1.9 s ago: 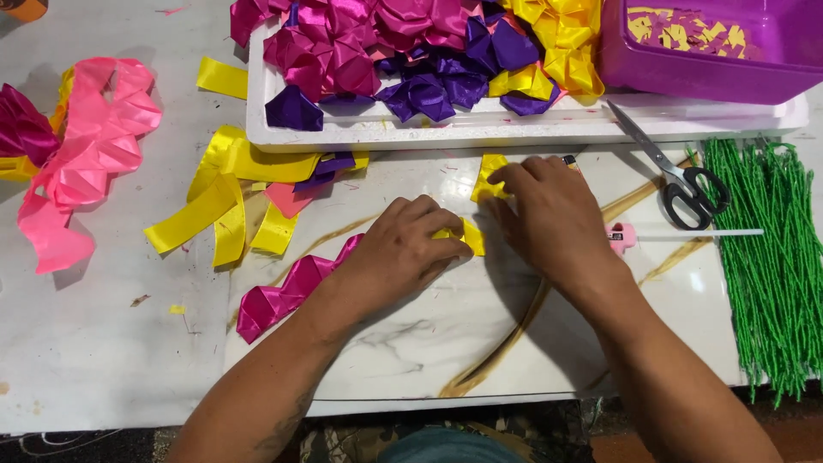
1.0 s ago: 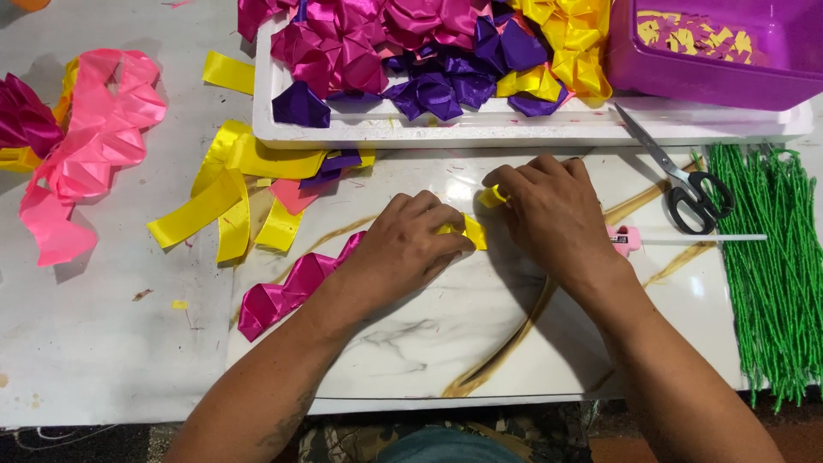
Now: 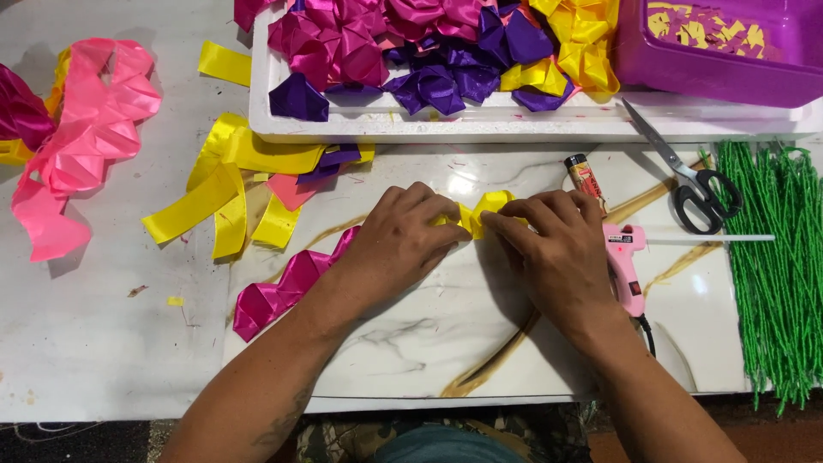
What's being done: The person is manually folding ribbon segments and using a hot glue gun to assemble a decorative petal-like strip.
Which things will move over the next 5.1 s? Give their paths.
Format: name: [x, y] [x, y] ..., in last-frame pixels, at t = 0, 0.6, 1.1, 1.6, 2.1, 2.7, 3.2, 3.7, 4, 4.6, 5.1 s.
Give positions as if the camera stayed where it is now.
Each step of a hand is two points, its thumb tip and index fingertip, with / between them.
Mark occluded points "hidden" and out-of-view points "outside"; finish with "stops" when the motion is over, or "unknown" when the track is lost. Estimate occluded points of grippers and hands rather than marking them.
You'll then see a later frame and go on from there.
yellow folded ribbon petal: [492, 207] [496, 210] [498, 210] [497, 211] [499, 212] [500, 211] [489, 227] stops
magenta ribbon flower: [328, 42] [328, 42] [328, 42] [328, 42] [328, 42] [328, 42] [328, 42] [328, 42] [324, 30] [443, 7] outside
left hand: [453, 243]/[461, 238] [454, 242]/[461, 237] [454, 242]/[463, 238] [454, 243]/[461, 238] [454, 243]/[461, 239] [454, 243]/[461, 238] [459, 248]/[457, 239] [469, 258]/[463, 225] [465, 249]/[465, 219] stops
right hand: [502, 226]/[489, 217] [501, 237]/[490, 229] [502, 237]/[486, 233] [503, 239]/[486, 233] [494, 260]/[482, 245] [507, 256]/[483, 236] [498, 247]/[490, 222] [410, 45]/outside [346, 42]/outside outside outside

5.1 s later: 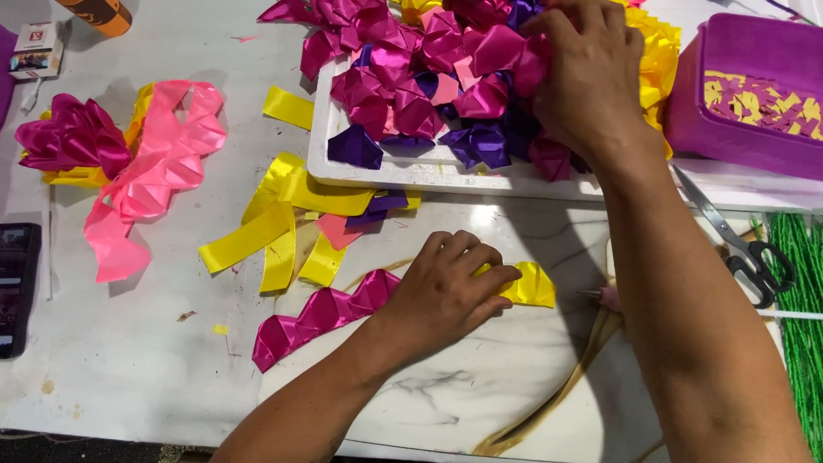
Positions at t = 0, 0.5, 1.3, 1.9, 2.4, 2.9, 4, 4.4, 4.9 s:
magenta and yellow ribbon petal strip: [382, 288] [408, 287] [408, 287] [408, 287] [408, 287] [408, 287] [396, 295] [378, 300] [352, 305]
yellow folded ribbon petal: [532, 284] [526, 282] [526, 282] [526, 282] [526, 282] [526, 282] [530, 282] [512, 278] [488, 289]
light pink folded ribbon petal: hidden hidden hidden [397, 50] [413, 44] [532, 175] [525, 211] stops
light pink folded ribbon petal: hidden hidden hidden hidden [471, 5] [554, 205] [533, 238] stops
light pink folded ribbon petal: hidden hidden hidden hidden [510, 5] [564, 188] [592, 228] [574, 248] [545, 266]
magenta ribbon flower: [512, 67] [590, 79] [521, 74] stops
left hand: [507, 299]/[513, 272] [504, 254]/[503, 230] [444, 70]/[440, 64] [385, 37]/[379, 57] [404, 34]/[400, 47] [529, 192]/[524, 156] [512, 293]/[516, 267] [505, 294]/[494, 260] [486, 272]/[469, 257]
right hand: [533, 64]/[531, 32] [465, 86]/[472, 58] [512, 23]/[525, 12] [423, 34]/[420, 13] outside/[535, 1] [534, 176]/[536, 161] [578, 228]/[573, 205] [582, 252]/[581, 227] [555, 274]/[548, 267]

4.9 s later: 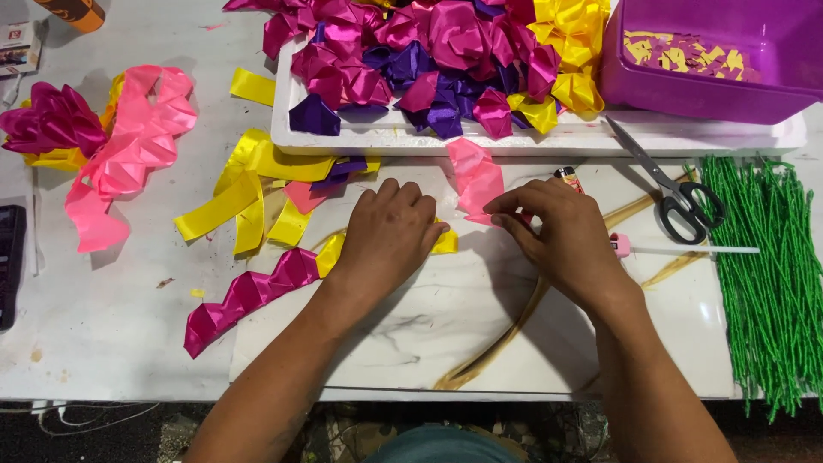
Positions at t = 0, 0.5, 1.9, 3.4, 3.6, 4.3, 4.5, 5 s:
pink hot glue gun: [620, 246] [620, 246] [624, 250] [529, 263] [529, 263] [514, 278] [499, 286] [589, 258]
light pink folded ribbon petal: [492, 213] [473, 214] stops
left hand: [441, 225]/[427, 214] [446, 236]/[452, 216] [440, 254]/[441, 231] [447, 256]/[452, 251] stops
right hand: [499, 217]/[492, 212] [512, 199]/[511, 182] [615, 286]/[631, 257] [521, 280]/[534, 260] [521, 280]/[534, 260] [509, 302]/[526, 275] [511, 321]/[517, 282] [581, 280]/[607, 273]

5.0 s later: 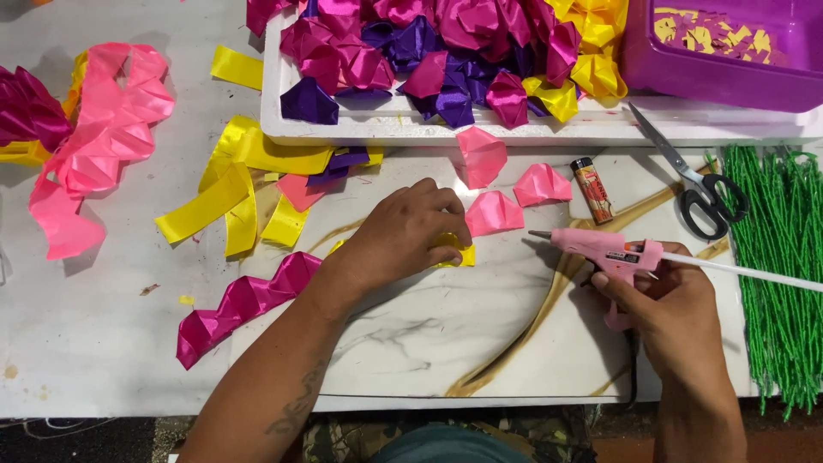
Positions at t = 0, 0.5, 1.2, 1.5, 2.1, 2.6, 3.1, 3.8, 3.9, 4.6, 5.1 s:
yellow folded ribbon petal: [460, 255] [460, 253] [458, 253] [458, 254] [448, 256] stops
light pink folded ribbon petal: [481, 156] [481, 156] [469, 148] [503, 146] [489, 247] stops
right hand: [600, 277]/[626, 270] [601, 269]/[636, 251] [466, 163]/[492, 127] [513, 161]/[512, 145] [499, 266]/[487, 257] [494, 267]/[478, 252] [482, 269]/[472, 257] [477, 275]/[470, 262] [476, 276]/[470, 261] [481, 283]/[470, 262] [486, 282]/[468, 260]

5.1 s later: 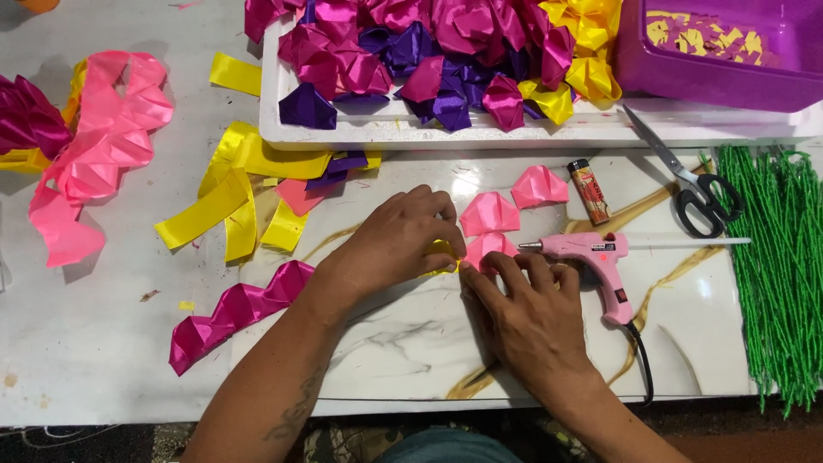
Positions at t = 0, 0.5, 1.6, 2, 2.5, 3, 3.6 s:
magenta and yellow ribbon petal strip: [306, 271] [302, 270] [290, 286] [290, 287] [297, 284] [301, 281] [304, 280]
pink hot glue gun: [597, 253] [597, 253] [611, 252] [630, 253] [602, 267] [572, 269] [568, 269]
light pink folded ribbon petal: [489, 248] [487, 253] [468, 257] [473, 263] [483, 266] stops
left hand: [451, 260]/[459, 254] [452, 264]/[454, 257] [453, 251]/[427, 246] [473, 262]/[472, 250] [477, 275]/[475, 261] stops
right hand: [485, 282]/[467, 261] [508, 272]/[508, 242] [617, 286]/[653, 275] [631, 292]/[624, 265] [592, 289]/[593, 270] [563, 283]/[570, 276] [558, 282]/[562, 289]

